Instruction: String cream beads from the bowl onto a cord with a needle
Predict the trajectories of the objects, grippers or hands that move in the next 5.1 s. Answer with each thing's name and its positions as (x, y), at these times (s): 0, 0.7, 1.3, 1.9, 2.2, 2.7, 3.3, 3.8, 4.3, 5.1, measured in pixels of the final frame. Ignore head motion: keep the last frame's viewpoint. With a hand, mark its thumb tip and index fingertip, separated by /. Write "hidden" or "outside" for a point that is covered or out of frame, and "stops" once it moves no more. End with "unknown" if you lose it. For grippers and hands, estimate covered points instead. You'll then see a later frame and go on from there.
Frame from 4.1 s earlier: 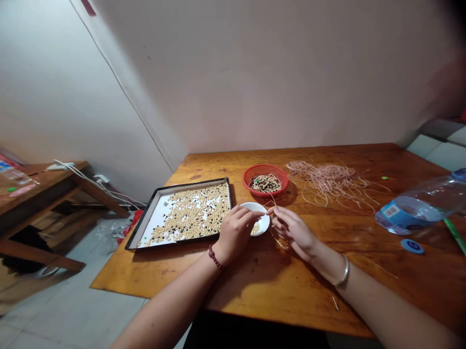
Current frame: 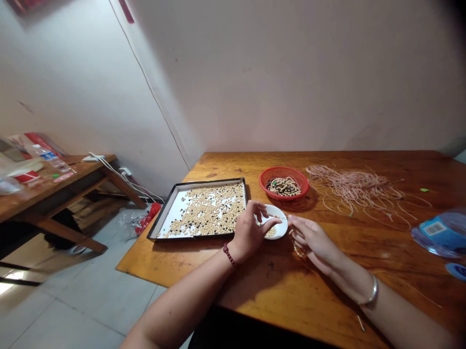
left hand: (279, 220)/(265, 211) (277, 214)/(278, 213) (275, 214)/(277, 216) stops
right hand: (288, 216)/(288, 227) (288, 216)/(286, 226) (289, 214)/(285, 225) (288, 215)/(285, 226) (290, 214)/(288, 226) (288, 215)/(285, 226) (287, 217)/(286, 227) (284, 220)/(284, 228) (284, 220)/(284, 227) (308, 212)/(304, 212)

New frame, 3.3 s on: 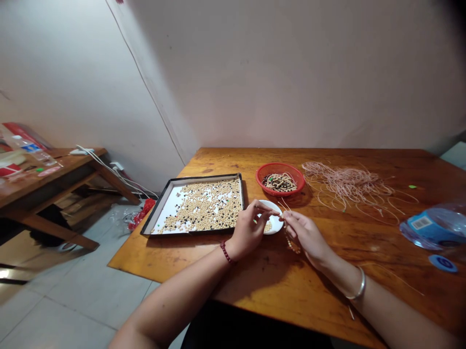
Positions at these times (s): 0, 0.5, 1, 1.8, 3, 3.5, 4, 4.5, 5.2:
beaded pink cord: (293, 246) (293, 247) (293, 246) (298, 235) (276, 242) (273, 242) (264, 249) (266, 252) (267, 251)
left hand: (271, 213)/(272, 212) (271, 213)/(271, 212) (275, 215)/(275, 215) (273, 212)/(274, 212) (240, 245)/(240, 246) (255, 242)/(255, 248) (259, 247)/(259, 248) stops
right hand: (284, 212)/(282, 223) (280, 216)/(280, 223) (280, 216)/(280, 222) (304, 208)/(300, 207) (281, 216)/(278, 224) (281, 217)/(282, 231) (266, 247)/(262, 241) (270, 248)/(266, 248) (272, 242)/(268, 250)

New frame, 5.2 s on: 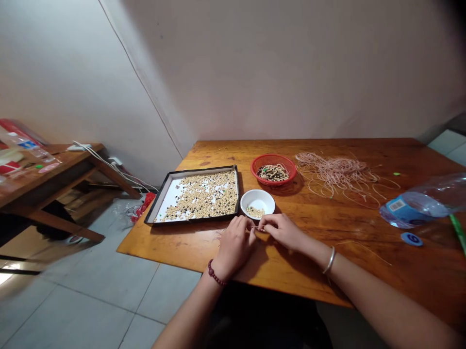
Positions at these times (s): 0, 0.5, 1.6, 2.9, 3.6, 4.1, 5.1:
left hand: (252, 230)/(253, 231) (256, 229)/(257, 228) (255, 225)/(256, 225) (248, 223)/(250, 222) (246, 220)/(246, 222) (253, 226)/(252, 229) (250, 226)/(244, 225)
right hand: (263, 226)/(259, 233) (256, 226)/(258, 231) (254, 223)/(257, 228) (255, 222)/(256, 226) (257, 217)/(255, 222) (253, 228)/(253, 231) (256, 222)/(258, 228)

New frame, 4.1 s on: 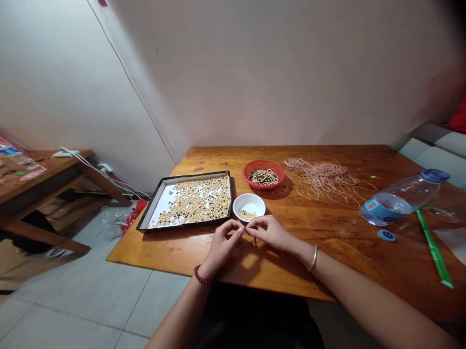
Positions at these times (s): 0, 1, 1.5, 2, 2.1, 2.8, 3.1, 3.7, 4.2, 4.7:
beaded pink cord: (252, 238) (249, 233) (248, 235) (251, 238) (252, 239) (249, 230) (245, 231) (243, 231) stops
left hand: (244, 229)/(244, 232) (242, 229)/(236, 229) (240, 231)/(235, 229) (242, 231)/(232, 230) (243, 231)/(233, 230) (240, 226)/(235, 226) (240, 226)/(234, 226) (239, 225)/(230, 225) (233, 221)/(222, 223) (232, 220)/(225, 221)
right hand: (245, 231)/(245, 234) (248, 225)/(250, 231) (246, 227)/(248, 233) (246, 226)/(248, 231) (247, 226)/(250, 232) (251, 219)/(252, 226) (245, 237)/(242, 229) (245, 234)/(246, 238) (245, 233)/(248, 237) (247, 229)/(247, 235)

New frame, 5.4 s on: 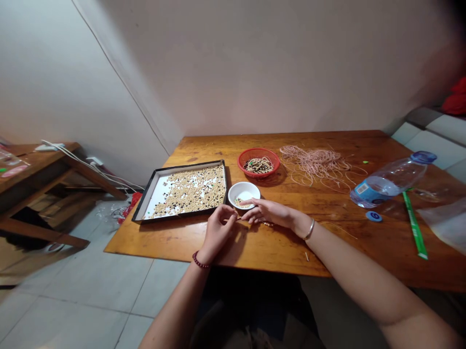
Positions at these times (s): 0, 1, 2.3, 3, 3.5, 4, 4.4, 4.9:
beaded pink cord: (253, 222) (248, 228) (261, 208) hidden hidden (262, 237) (258, 240) (265, 242)
left hand: (237, 215)/(236, 214) (237, 215)/(237, 215) (256, 203)/(259, 203) unknown
right hand: (250, 203)/(239, 206) (266, 233)/(265, 234) (274, 198)/(273, 193) unknown

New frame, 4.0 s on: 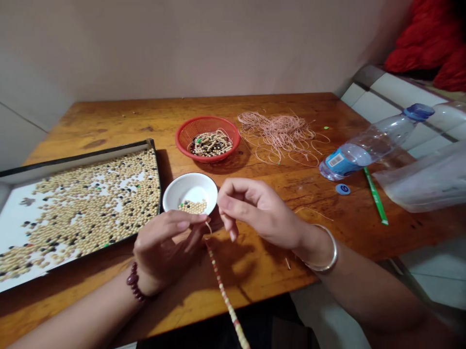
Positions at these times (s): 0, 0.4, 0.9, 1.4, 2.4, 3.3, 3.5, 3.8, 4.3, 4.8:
beaded pink cord: (226, 296) (218, 316) (232, 312) (183, 323) (247, 294) (201, 209) (215, 219) (212, 199) (236, 204) (226, 212)
left hand: (207, 225)/(192, 227) (203, 216)/(176, 211) (198, 210)/(189, 205) (195, 203)/(189, 198) outside/(212, 285) (122, 187)/(137, 170) unknown
right hand: (215, 205)/(224, 220) (196, 225)/(202, 227) (218, 192)/(222, 208) (218, 183)/(223, 197) (255, 147)/(262, 177) (245, 160)/(241, 152) (244, 164)/(246, 157) (255, 155)/(253, 154) (282, 158)/(271, 155) (237, 164)/(236, 166)

